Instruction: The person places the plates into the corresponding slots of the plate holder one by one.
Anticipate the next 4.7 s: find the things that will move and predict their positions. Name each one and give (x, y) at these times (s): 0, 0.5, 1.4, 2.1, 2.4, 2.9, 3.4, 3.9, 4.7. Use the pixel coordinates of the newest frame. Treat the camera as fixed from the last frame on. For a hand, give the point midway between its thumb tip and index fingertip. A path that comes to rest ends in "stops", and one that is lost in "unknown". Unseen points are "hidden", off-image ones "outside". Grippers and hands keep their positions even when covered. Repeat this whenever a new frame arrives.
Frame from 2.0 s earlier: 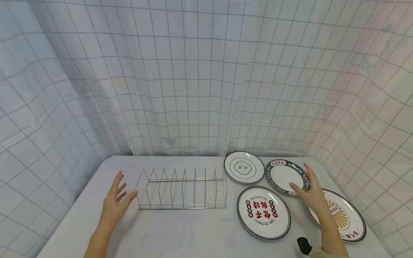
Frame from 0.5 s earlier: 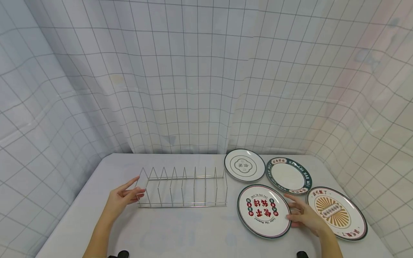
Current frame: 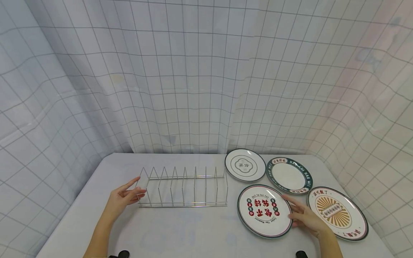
white plate with red Chinese characters: (265, 211) (264, 211) (264, 172) (201, 158) (181, 160) (161, 166) (157, 174) stops
right hand: (276, 205) (277, 204) (281, 168) (214, 149) (190, 148) (161, 153) (146, 168) (144, 173) (248, 147)

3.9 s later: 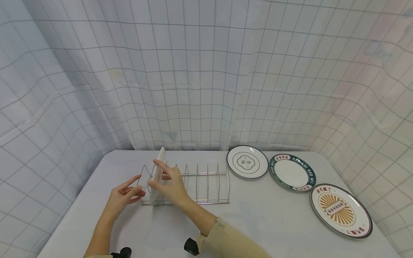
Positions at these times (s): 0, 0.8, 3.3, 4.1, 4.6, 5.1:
white plate with orange sunburst: (341, 211) (341, 211) hidden hidden (342, 208) (350, 189)
right hand: (145, 171) (250, 144) unknown

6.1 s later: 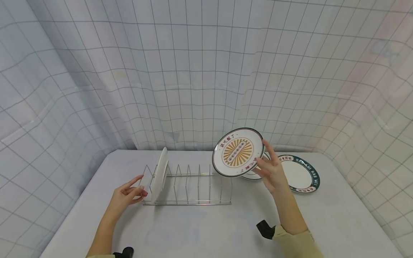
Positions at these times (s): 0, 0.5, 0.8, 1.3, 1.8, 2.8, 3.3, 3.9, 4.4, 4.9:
white plate with orange sunburst: (238, 152) (203, 155) (191, 159) (179, 164) (173, 171) (172, 176) stops
right hand: (253, 149) (216, 147) (200, 149) (180, 154) (165, 163) (190, 155) (267, 143) (328, 169) (325, 179) (313, 180)

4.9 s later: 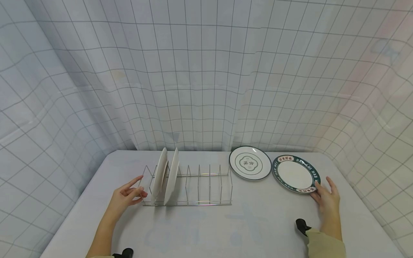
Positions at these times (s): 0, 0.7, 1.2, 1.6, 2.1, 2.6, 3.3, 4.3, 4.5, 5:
plate with wide green lettered rim: (296, 174) (296, 174) (296, 174) (299, 172) (300, 156) (253, 152) (201, 165) (184, 170) (183, 172) (183, 175)
right hand: (313, 180) (305, 180) (307, 180) (310, 176) (313, 162) (270, 151) (209, 155) (180, 161) (177, 165) (173, 171)

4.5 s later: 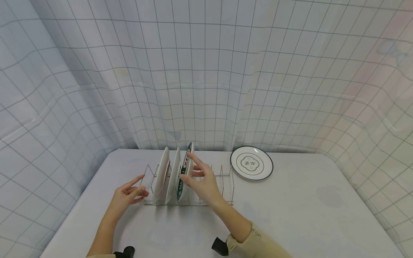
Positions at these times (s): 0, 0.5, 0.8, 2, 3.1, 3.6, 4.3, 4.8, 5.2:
white plate with flower outline: (252, 163) (252, 163) (252, 163) (252, 163) (253, 165) (255, 165) (256, 146) (218, 153) (205, 163)
right hand: (179, 164) (174, 171) (176, 170) (272, 164) (263, 169) (266, 168) (269, 149) (232, 149) (210, 155)

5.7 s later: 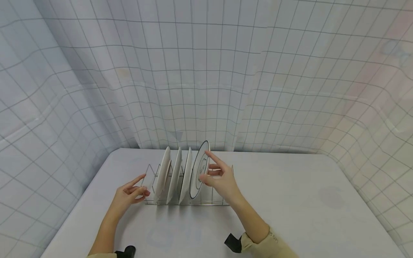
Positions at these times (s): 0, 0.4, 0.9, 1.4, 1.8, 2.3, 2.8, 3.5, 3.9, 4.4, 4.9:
white plate with red Chinese characters: (163, 174) (163, 174) (163, 174) (163, 174) (163, 174) (171, 175) (180, 177) (179, 176) (179, 176) (181, 178) (195, 183)
white plate with orange sunburst: (174, 175) (174, 175) (174, 175) (174, 175) (174, 175) (182, 173) (193, 173) (193, 172) (193, 172) (194, 173) (205, 169)
plate with wide green lettered rim: (186, 176) (186, 176) (186, 176) (186, 176) (186, 176) (193, 171) (204, 168) (204, 167) (204, 167) (205, 168) (212, 160)
white plate with flower outline: (200, 169) (197, 175) (197, 176) (198, 176) (198, 176) (205, 168) (213, 163) (213, 162) (213, 162) (213, 162) (218, 153)
metal wire plate rack: (190, 187) (190, 187) (190, 187) (190, 187) (190, 187) (195, 184) (202, 183) (201, 183) (201, 183) (203, 184) (211, 185)
right hand: (196, 163) (190, 170) (192, 171) (223, 177) (226, 183) (232, 167) (233, 155) (219, 158) (171, 190) (167, 193) (187, 197)

